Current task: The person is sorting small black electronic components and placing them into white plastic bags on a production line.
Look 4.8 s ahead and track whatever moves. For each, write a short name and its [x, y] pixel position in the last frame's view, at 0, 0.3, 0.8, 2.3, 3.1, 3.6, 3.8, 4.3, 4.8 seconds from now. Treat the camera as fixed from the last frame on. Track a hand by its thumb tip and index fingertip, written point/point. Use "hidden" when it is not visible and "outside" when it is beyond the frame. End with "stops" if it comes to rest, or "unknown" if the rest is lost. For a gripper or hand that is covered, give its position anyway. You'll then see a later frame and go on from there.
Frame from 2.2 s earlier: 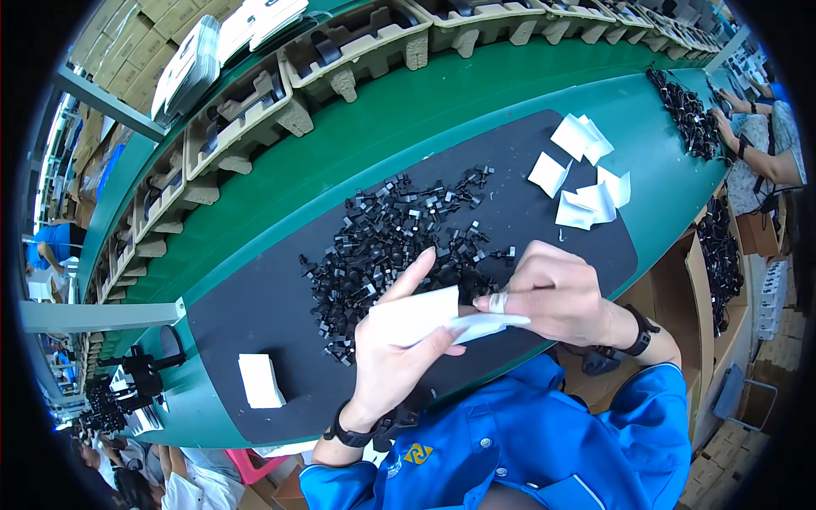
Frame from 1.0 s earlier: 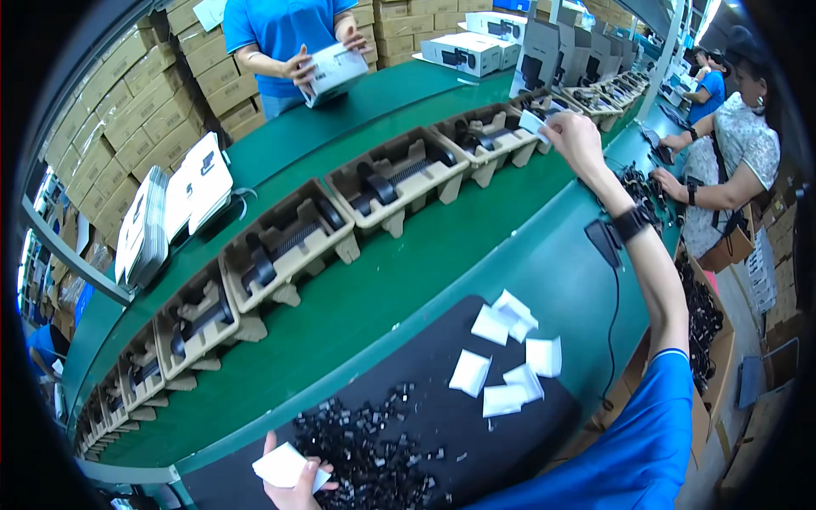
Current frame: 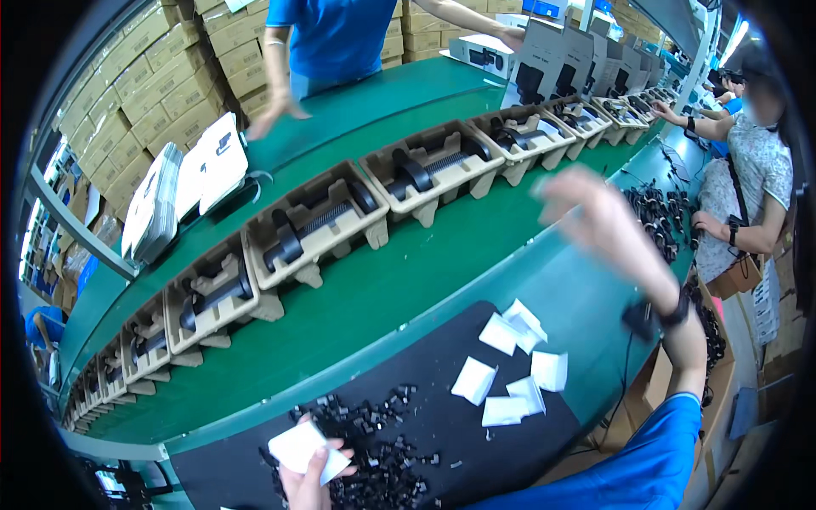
stack of white bags: [302, 449] [358, 467] outside outside outside outside outside [334, 499] [383, 491]
left hand: [323, 449]/[304, 422] [376, 475]/[381, 448] outside outside outside outside/[301, 503] outside/[330, 503] outside/[343, 473] [409, 502]/[401, 471]
right hand: [565, 233]/[557, 202] [391, 498]/[368, 462] outside outside outside outside outside outside outside/[450, 501]

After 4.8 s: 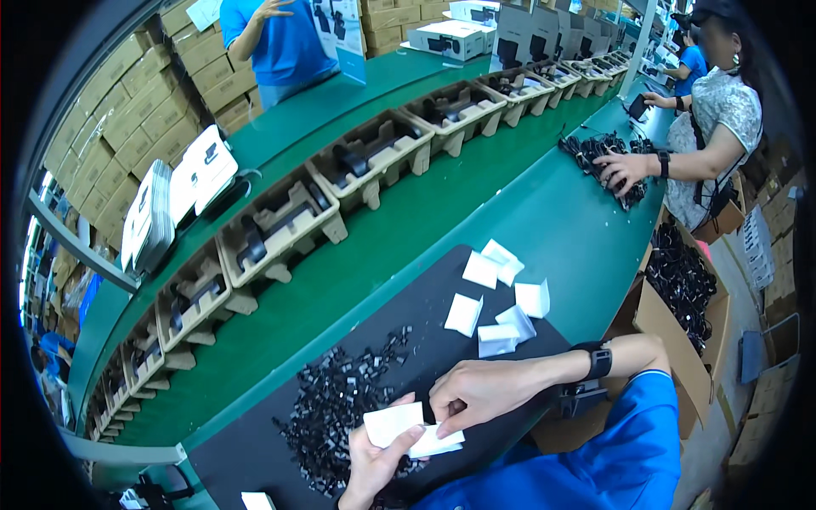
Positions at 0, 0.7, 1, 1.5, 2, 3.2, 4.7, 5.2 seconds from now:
stack of white bags: [393, 423] [321, 349] [316, 355] [370, 382] [370, 462] [359, 465] [362, 456] [380, 464]
small white bag: [437, 441] [482, 88] [484, 88] hidden hidden hidden hidden hidden
small white bag: hidden hidden hidden hidden hidden hidden [367, 465] [388, 474]
small black clip: hidden hidden hidden hidden hidden hidden [408, 409] [378, 482]
left hand: [419, 429]/[406, 400] [337, 342]/[336, 342] [333, 347]/[331, 346] [388, 385]/[387, 363] [386, 468]/[392, 445] [374, 472]/[365, 436] [405, 473]/[389, 435] [401, 473]/[389, 439]
right hand: [446, 430]/[456, 419] [486, 88]/[492, 87] [491, 84]/[498, 76] [419, 411]/[378, 361] [404, 483]/[383, 468] [381, 480]/[365, 465] [428, 440]/[416, 426] [413, 477]/[405, 471]

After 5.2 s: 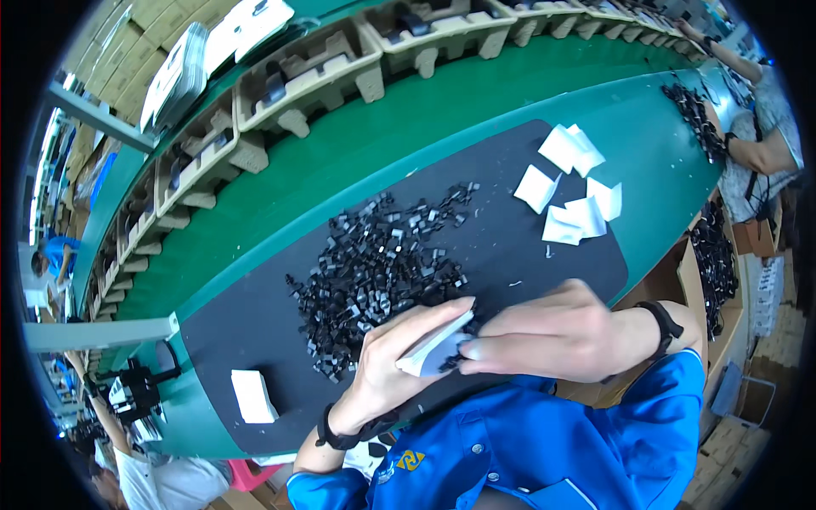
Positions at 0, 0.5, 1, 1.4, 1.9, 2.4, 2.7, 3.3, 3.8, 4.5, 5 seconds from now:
stack of white bags: [433, 340] [436, 351] [397, 348] [398, 330] [419, 321] [329, 246] [329, 248] [371, 270] [421, 317] [398, 349] [242, 408]
small white bag: [441, 357] [446, 369] [453, 351] [453, 362] [486, 333] outside outside hidden hidden hidden hidden
left hand: [453, 358]/[460, 300] [470, 371]/[473, 305] [440, 370]/[404, 302] [414, 352]/[414, 295] [469, 325]/[422, 255] [369, 218]/[322, 205] [368, 215]/[325, 205] [387, 247]/[391, 235] [435, 335]/[444, 308] [402, 380]/[411, 340] [239, 429]/[251, 412]
right hand: [496, 359]/[493, 346] [484, 369]/[470, 352] [471, 373]/[448, 333] [489, 343]/[466, 347] [506, 332]/[499, 308] outside outside [601, 70]/[592, 45] [445, 360]/[416, 300] [406, 410]/[393, 373] outside

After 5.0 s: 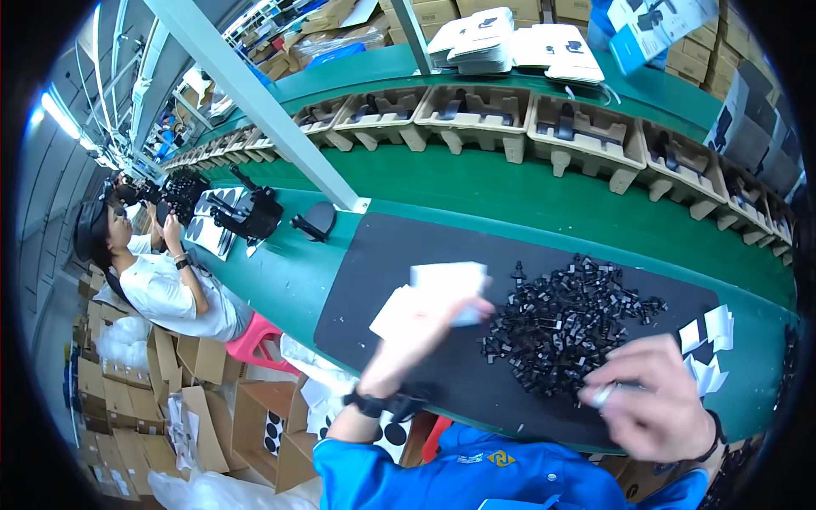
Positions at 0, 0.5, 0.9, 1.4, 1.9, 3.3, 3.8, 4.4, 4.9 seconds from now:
stack of white bags: [449, 286] [309, 226] [285, 226] [420, 265] [356, 227] [373, 260] stops
black round-base stand: [318, 222] [318, 222] [306, 220] [498, 240] [721, 154] hidden hidden hidden hidden
black round-base stand: hidden hidden hidden hidden hidden hidden [252, 208] [215, 188] [290, 232]
black round-base stand: hidden hidden hidden hidden hidden hidden hidden [225, 202] [278, 261]
black round-base stand: hidden hidden hidden hidden hidden hidden hidden [233, 209] [300, 273]
black round-base stand: hidden hidden hidden hidden hidden hidden hidden [230, 214] [279, 283]
left hand: [471, 296]/[485, 294] [318, 227]/[307, 216] [291, 220]/[299, 212] [413, 253]/[434, 232] [368, 225]/[370, 220] [220, 224]/[201, 220] [228, 205]/[229, 202] [195, 190]/[190, 191] [240, 224]/[237, 226]
right hand: [607, 415]/[599, 395] [383, 419]/[357, 385] [468, 328]/[453, 269] [507, 287]/[484, 246] [732, 150]/[739, 145] unknown

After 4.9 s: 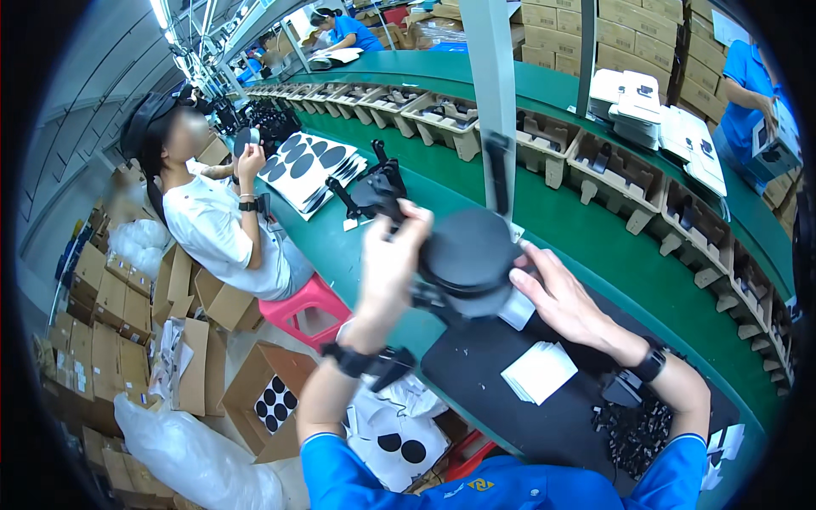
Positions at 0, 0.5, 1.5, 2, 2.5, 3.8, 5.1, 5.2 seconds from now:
black round-base stand: [469, 245] [593, 278] [750, 277] [760, 290] hidden hidden hidden hidden
black round-base stand: [464, 280] [587, 307] [725, 274] [750, 266] [723, 234] [747, 266] hidden hidden
black round-base stand: [472, 298] [577, 318] [582, 284] [582, 284] hidden [583, 297] [705, 202] [698, 216]
black round-base stand: [467, 311] [575, 335] [627, 316] [627, 316] [627, 316] [627, 316] [596, 252] [591, 252]
left hand: [423, 212]/[414, 212] [574, 282]/[569, 281] [732, 234]/[724, 228] [759, 228]/[753, 223] [718, 177]/[722, 189] [564, 288]/[564, 270] [564, 251]/[558, 236] [558, 247]/[552, 233]
right hand: [520, 280]/[527, 246] [606, 294]/[607, 294] [763, 274]/[759, 270] [768, 286]/[770, 282] [747, 284]/[768, 258] [742, 278]/[750, 262] [713, 185]/[716, 177] [707, 190]/[707, 182]

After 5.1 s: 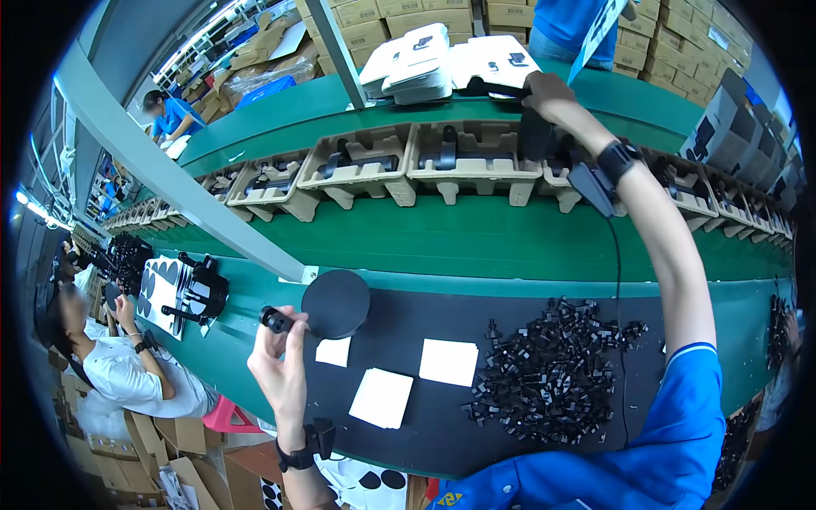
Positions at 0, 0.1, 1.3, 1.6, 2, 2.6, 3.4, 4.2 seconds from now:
stack of white bags: [333, 351] [333, 351] [333, 351] [333, 351] [333, 351] [333, 351] [333, 351] [347, 338]
black round-base stand: [532, 121] [535, 139] hidden hidden hidden hidden hidden hidden
black round-base stand: [334, 305] [329, 307] [401, 105] [400, 159] hidden hidden hidden hidden
left hand: [297, 323]/[290, 310] [289, 323]/[283, 309] [277, 257]/[290, 241] [242, 350]/[248, 331] unknown
right hand: [525, 99]/[528, 86] [526, 107]/[524, 97] [424, 131]/[434, 123] [423, 165]/[429, 142] unknown

